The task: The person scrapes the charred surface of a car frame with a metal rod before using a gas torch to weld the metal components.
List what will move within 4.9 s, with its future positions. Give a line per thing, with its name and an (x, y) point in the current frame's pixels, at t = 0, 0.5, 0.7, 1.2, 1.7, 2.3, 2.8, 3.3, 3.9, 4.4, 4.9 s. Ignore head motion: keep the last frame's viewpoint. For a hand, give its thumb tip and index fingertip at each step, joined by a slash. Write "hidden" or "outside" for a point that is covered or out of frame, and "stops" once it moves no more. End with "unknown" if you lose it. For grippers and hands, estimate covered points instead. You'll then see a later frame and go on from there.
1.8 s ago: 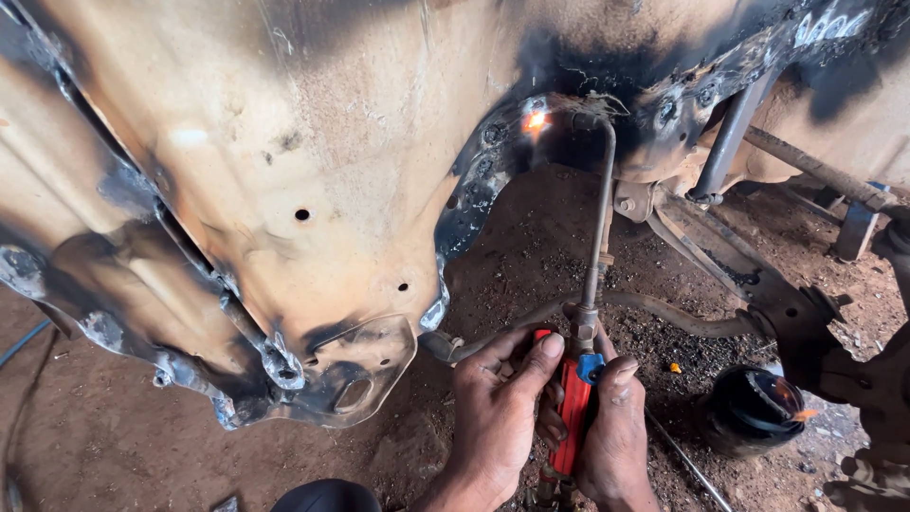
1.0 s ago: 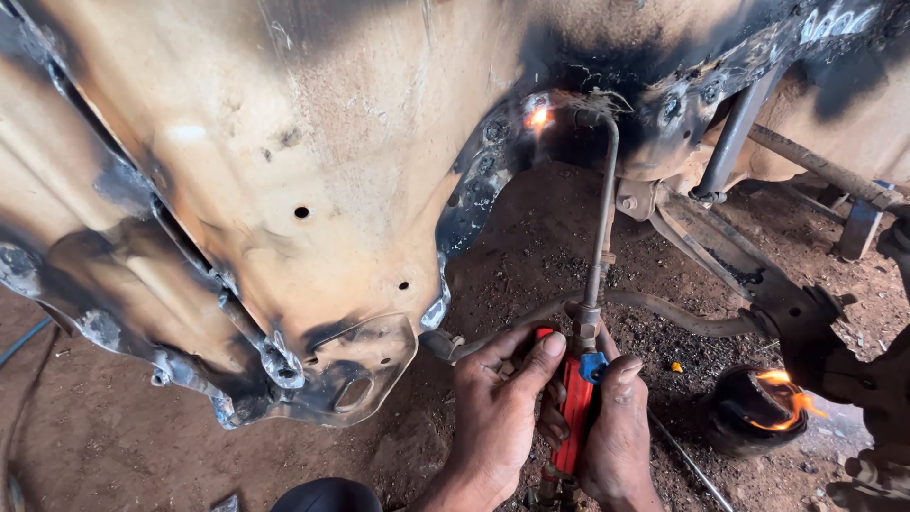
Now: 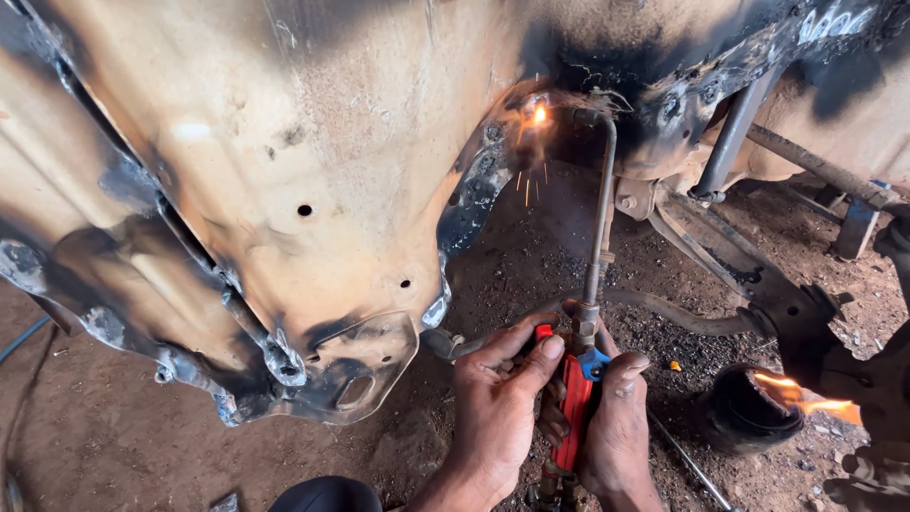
gas torch with red handle: (587, 317) (588, 316) (588, 316) (588, 313) (610, 322) (590, 318) (583, 320) (591, 322) (587, 317) stops
left hand: (558, 344)/(563, 311) (559, 343)/(563, 310) (557, 342)/(564, 310) (558, 340)/(563, 307) (567, 343)/(575, 316) (553, 333)/(565, 314) (542, 323)/(558, 331) (545, 324)/(555, 335) (545, 322)/(555, 334) (543, 322)/(554, 339) (542, 318)/(553, 341)
right hand: (644, 357)/(573, 310) (646, 355)/(570, 309) (645, 354)/(571, 309) (646, 353)/(570, 306) (594, 391)/(592, 312) (602, 373)/(599, 316) (600, 370)/(585, 319) (614, 369)/(583, 315) (634, 357)/(573, 311) (636, 350)/(574, 308) (637, 349)/(575, 309)

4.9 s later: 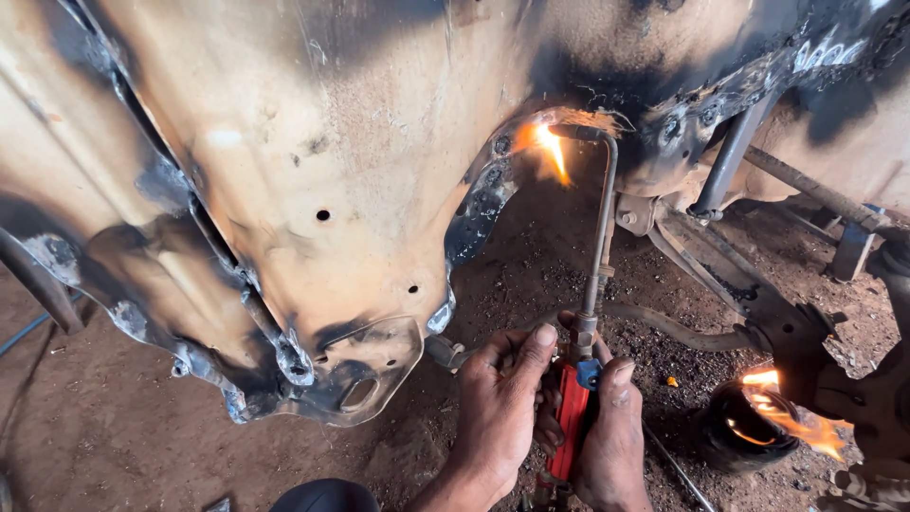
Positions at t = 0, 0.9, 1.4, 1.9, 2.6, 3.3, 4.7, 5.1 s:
left hand: (543, 330)/(552, 353) (547, 337)/(559, 335) (546, 337)/(555, 342) (548, 340)/(556, 335) (551, 344)/(564, 333) (560, 343)/(567, 322) (551, 332)/(562, 328) (545, 329)/(560, 318)
right hand: (633, 361)/(574, 323) (633, 362)/(569, 323) (635, 361)/(563, 322) (639, 359)/(563, 322) (640, 361)/(562, 323) (597, 419)/(577, 331) (606, 372)/(590, 320) (601, 367)/(590, 319)

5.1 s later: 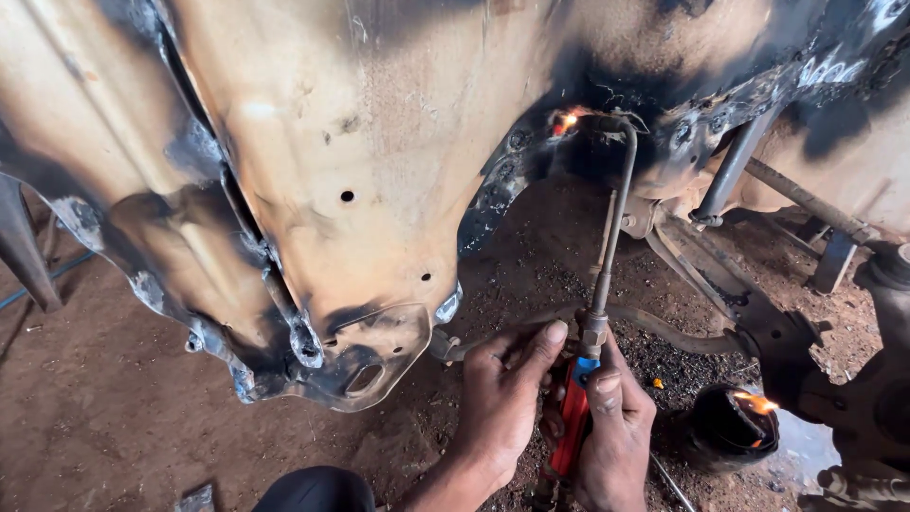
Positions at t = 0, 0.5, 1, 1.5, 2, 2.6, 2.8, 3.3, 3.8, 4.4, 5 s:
left hand: (557, 331)/(570, 321) (553, 335)/(566, 333) (555, 336)/(563, 338) (554, 334)/(563, 335) (555, 333)/(565, 333) (554, 333)/(566, 340) (555, 331)/(567, 333) (555, 332)/(567, 330) (555, 330)/(563, 323) (559, 329)/(571, 328) (562, 328)/(577, 323)
right hand: (611, 372)/(595, 323) (609, 365)/(592, 322) (615, 364)/(592, 318) (619, 365)/(590, 322) (620, 360)/(588, 319) (626, 360)/(585, 318) (626, 360)/(587, 317) (630, 360)/(586, 318) (623, 361)/(588, 320) (628, 356)/(588, 312) (637, 355)/(583, 320)

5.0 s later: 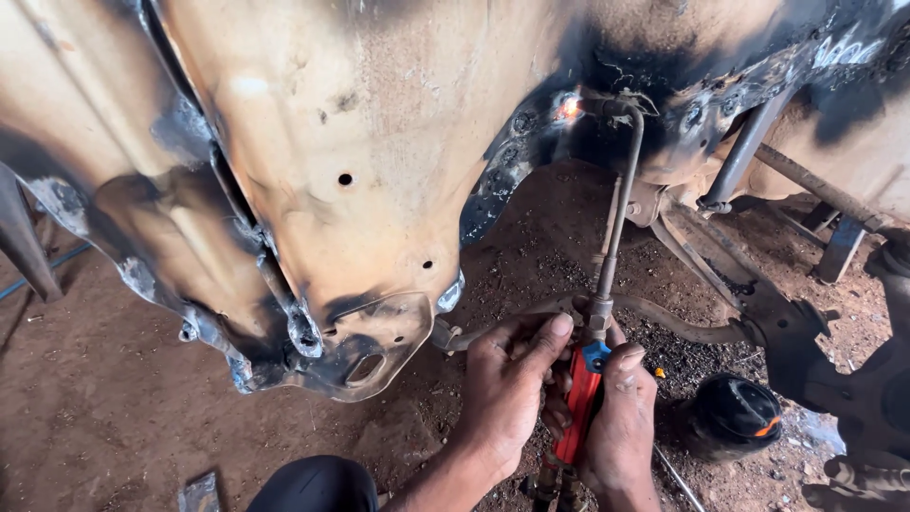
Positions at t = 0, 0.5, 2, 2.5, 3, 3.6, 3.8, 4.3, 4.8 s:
gas torch with red handle: (600, 310) (601, 311) (589, 315) (603, 306) (598, 320) (581, 316) stops
left hand: (565, 320)/(580, 314) (563, 323)/(571, 321) (552, 329)/(560, 314) (564, 320)/(584, 310) (552, 320)/(577, 321) (532, 324)/(555, 320) (535, 323)/(559, 322) (539, 327)/(559, 322) (540, 330)/(562, 321)

